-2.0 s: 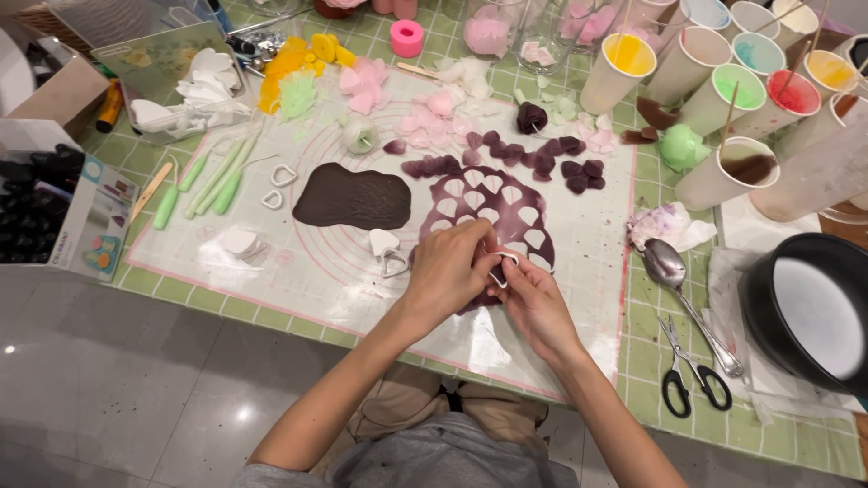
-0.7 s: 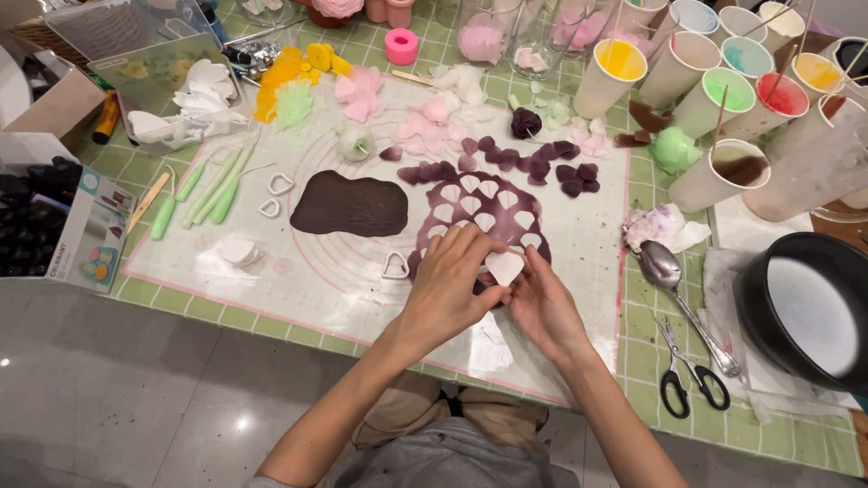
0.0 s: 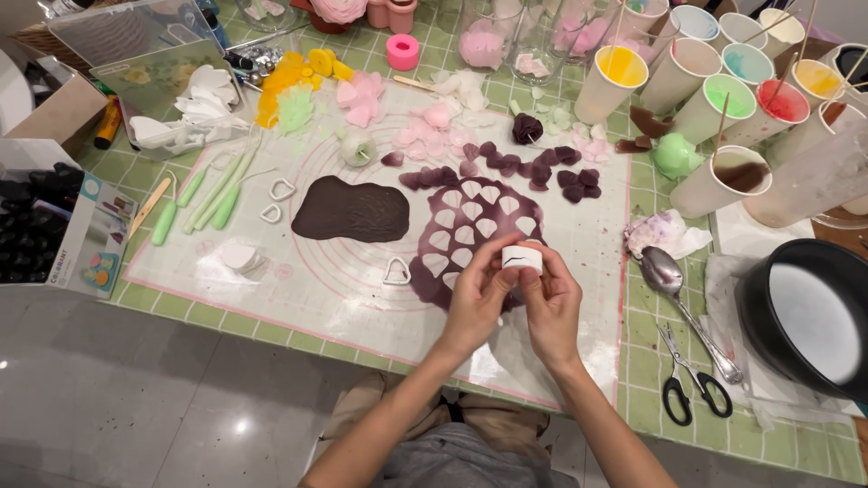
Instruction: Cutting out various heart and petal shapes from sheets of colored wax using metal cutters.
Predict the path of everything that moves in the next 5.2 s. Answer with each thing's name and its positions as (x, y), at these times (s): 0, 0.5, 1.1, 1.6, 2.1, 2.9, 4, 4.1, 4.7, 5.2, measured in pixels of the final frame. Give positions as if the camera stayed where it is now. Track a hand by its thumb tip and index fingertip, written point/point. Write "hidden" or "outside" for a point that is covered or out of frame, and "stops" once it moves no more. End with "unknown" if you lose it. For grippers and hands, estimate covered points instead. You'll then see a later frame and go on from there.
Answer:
white petal mold, concave half: (522, 264) (512, 273) (519, 269) (520, 281) (520, 262) (501, 259) (504, 267) (500, 269) (506, 262) (519, 271)
white petal mold, convex half: (522, 253) (512, 263) (520, 257) (520, 271) (522, 251) (502, 250) (489, 271) (484, 273) (406, 251) (383, 254)
left hand: (520, 274)/(522, 239) (503, 266)/(510, 258) (503, 265)/(512, 245) (526, 281)/(524, 257) (515, 264)/(502, 227) (496, 260)/(496, 260) (484, 251)/(486, 263) (479, 253)/(481, 265) (427, 261)/(412, 239) (504, 272)/(505, 238)
right hand: (524, 267)/(521, 244) (515, 272)/(511, 260) (521, 275)/(522, 247) (525, 284)/(524, 264) (532, 270)/(524, 244) (510, 262)/(503, 242) (501, 277)/(498, 249) (496, 280)/(493, 250) (518, 265)/(503, 242) (546, 270)/(505, 261)

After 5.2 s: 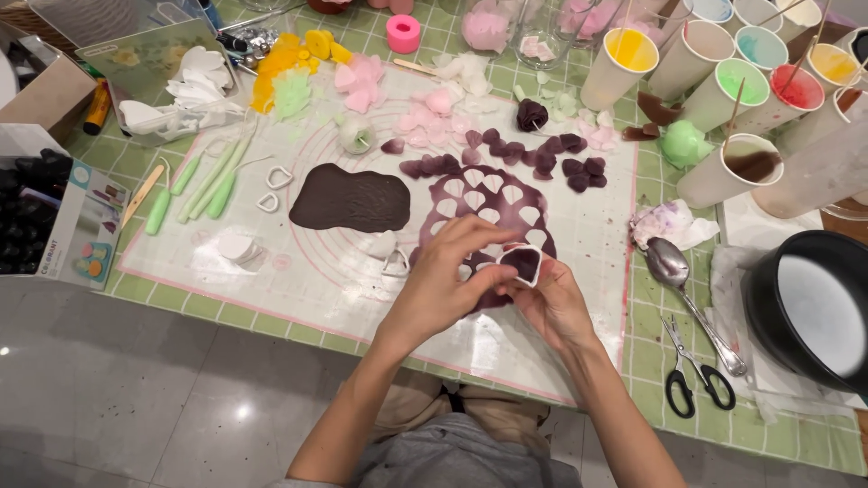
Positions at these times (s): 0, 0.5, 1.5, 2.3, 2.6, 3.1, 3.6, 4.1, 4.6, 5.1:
white petal mold, concave half: (522, 264) (498, 266) (498, 276) (503, 255) (504, 255) (541, 253) (571, 259) (610, 269) (550, 300) (549, 296)
large white petal outline cutter: (395, 264) (395, 264) (395, 264) (395, 264) (395, 264) (395, 264) (395, 264) (400, 263) (493, 279) (501, 283)
dark purple wax petal: (521, 264) (495, 267) (496, 276) (501, 257) (502, 256) (411, 173) (396, 166) stops
left hand: (507, 266)/(509, 231) (501, 257)/(497, 251) (492, 253)/(503, 257) (508, 279)/(503, 268) (501, 275)/(500, 266) (401, 180)/(405, 178) (387, 180)/(388, 174) (400, 280)/(402, 252) (500, 298)/(498, 266) (507, 300)/(509, 268)
right hand: (550, 264)/(508, 254) (527, 266)/(498, 257) (518, 288)/(507, 264) (519, 274)/(512, 254) (519, 273)/(513, 254) (559, 264)/(545, 251) (583, 267)/(583, 267) (630, 263)/(607, 256) (526, 302)/(519, 280) (529, 298)/(531, 288)

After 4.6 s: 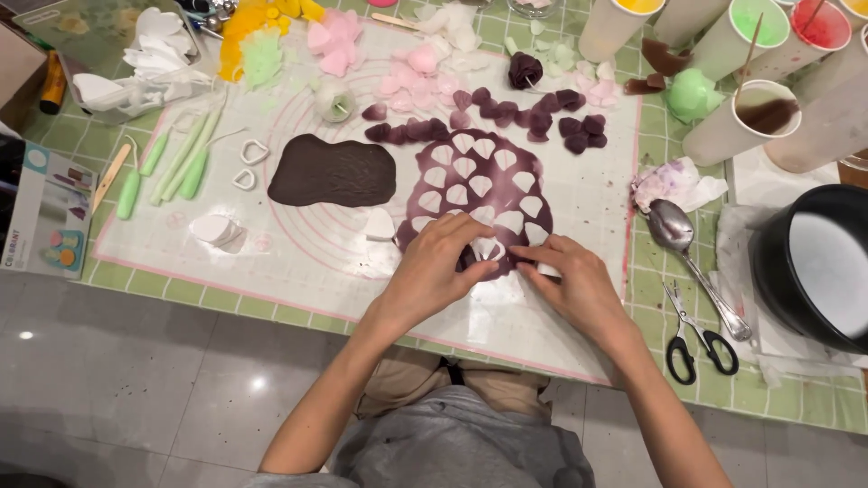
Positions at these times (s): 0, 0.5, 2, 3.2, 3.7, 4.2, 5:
white petal mold, concave half: (548, 268) (547, 264) (553, 256) (564, 272) (565, 271) (557, 270) (567, 267)
large white petal outline cutter: (487, 249) (496, 252) (506, 243) (515, 253) (515, 259) (515, 258) (520, 250)
left hand: (494, 269)/(490, 235) (502, 270)/(503, 236) (519, 273)/(509, 237) (513, 270)/(515, 248) (512, 275)/(523, 246) (494, 267)/(527, 240) (515, 266)/(532, 249)
right hand: (523, 271)/(515, 249) (526, 267)/(528, 256) (520, 262)/(520, 243) (533, 274)/(533, 250) (532, 275)/(530, 251) stops

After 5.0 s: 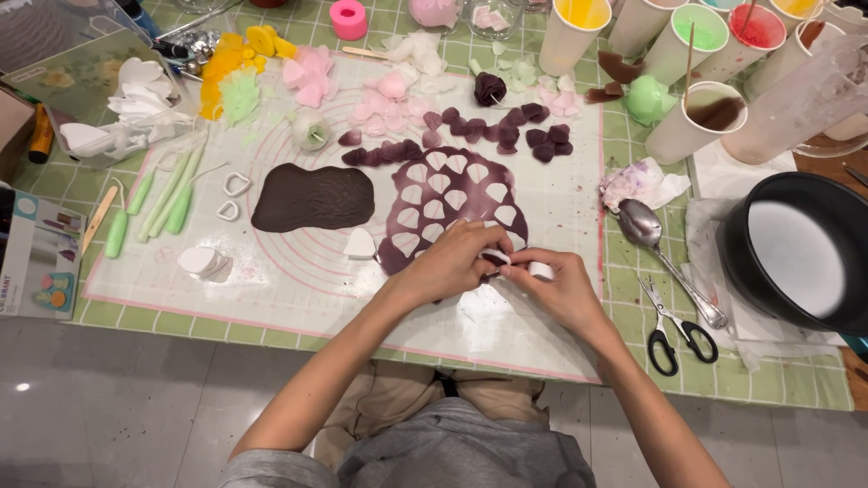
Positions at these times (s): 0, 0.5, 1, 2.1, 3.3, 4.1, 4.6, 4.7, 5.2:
white petal mold, concave half: (541, 270) (547, 264) (532, 262) (486, 257) (481, 243) (480, 240) (481, 236) (481, 235) (492, 235)
white petal mold, convex half: (359, 244) (359, 244) (359, 244) (359, 244) (359, 244) (359, 244) (365, 240) (395, 232) (479, 234)
large white petal outline cutter: (495, 258) (493, 243) (475, 252) (400, 243) hidden (367, 289) stops
dark purple wax petal: (492, 262) (492, 243) (482, 251) (446, 240) (479, 245) (480, 238) (481, 235) (481, 234) hidden
left hand: (492, 273)/(506, 255) (495, 245)/(497, 236) (486, 254)/(493, 241) (435, 245)/(433, 237) (474, 239)/(462, 234) (369, 249)/(371, 222) (368, 261)/(364, 227) (403, 255)/(394, 220) (487, 260)/(479, 215)
right hand: (506, 272)/(505, 263) (507, 259)/(505, 234) (492, 264)/(490, 237) (462, 244)/(453, 249) (498, 233)/(470, 221) (505, 228)/(476, 219) (509, 223)/(475, 214) (513, 220)/(477, 213) (516, 222)/(482, 210)

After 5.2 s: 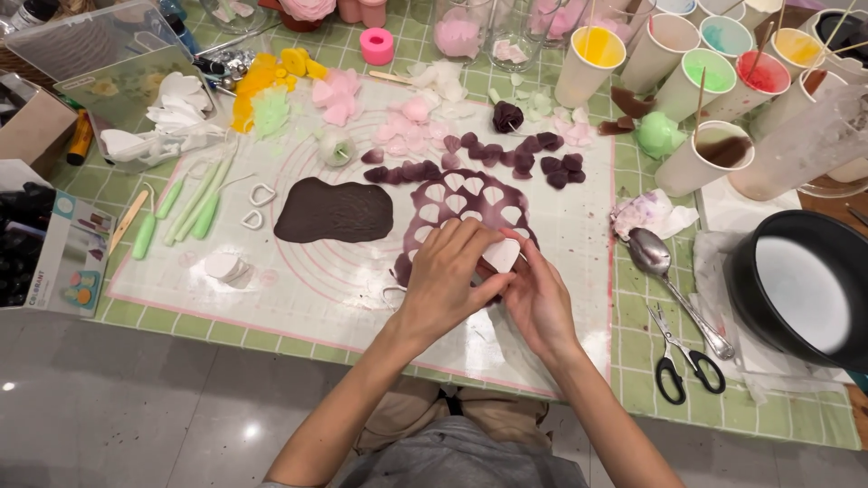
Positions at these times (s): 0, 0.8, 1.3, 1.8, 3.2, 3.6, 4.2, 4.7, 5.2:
white petal mold, concave half: (510, 256) (518, 271) (504, 267) (512, 255) (510, 251) (487, 255) (506, 269) (524, 258) (559, 268)
white petal mold, convex half: (500, 253) (518, 260) (504, 258) (513, 245) (505, 246) (429, 250) (369, 261) stops
dark purple wax petal: hidden hidden hidden hidden hidden (486, 254) (503, 267) (449, 208) (412, 160)
left hand: (506, 279)/(502, 235) (519, 277)/(519, 243) (502, 265)/(501, 252) (505, 255)/(505, 237) (495, 249)/(491, 222) (427, 246)/(418, 236) (492, 268)/(493, 247) (431, 209)/(429, 202) (401, 156)/(398, 134)
right hand: (535, 244)/(501, 231) (529, 275)/(519, 251) (512, 265)/(499, 254) (520, 259)/(513, 239) (528, 256)/(509, 224) (504, 255)/(481, 237) (524, 264)/(501, 254) (541, 253)/(514, 239) (574, 248)/(548, 253)

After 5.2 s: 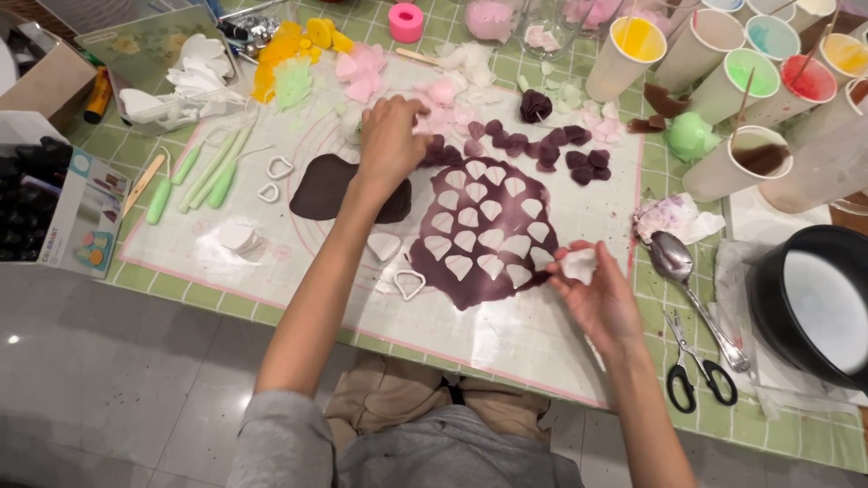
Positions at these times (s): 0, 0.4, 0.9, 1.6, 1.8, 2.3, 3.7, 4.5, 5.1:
large white petal outline cutter: (408, 283) (408, 283) (439, 274) (476, 282) (476, 280) (476, 273) (488, 281) (477, 290) (476, 289)
left hand: (424, 137)/(422, 114) (398, 284)/(399, 253) (448, 302)/(442, 265) (481, 307)/(472, 274) (484, 305)/(471, 277) (487, 296)/(474, 273) (479, 298)/(484, 276) (463, 304)/(475, 289) (464, 303)/(472, 293)
right hand: (595, 246)/(568, 249) (604, 255)/(591, 244) (569, 264)/(566, 256) (492, 297)/(487, 275) (491, 295)/(486, 274) (488, 288)/(486, 274) (508, 306)/(503, 290) stops

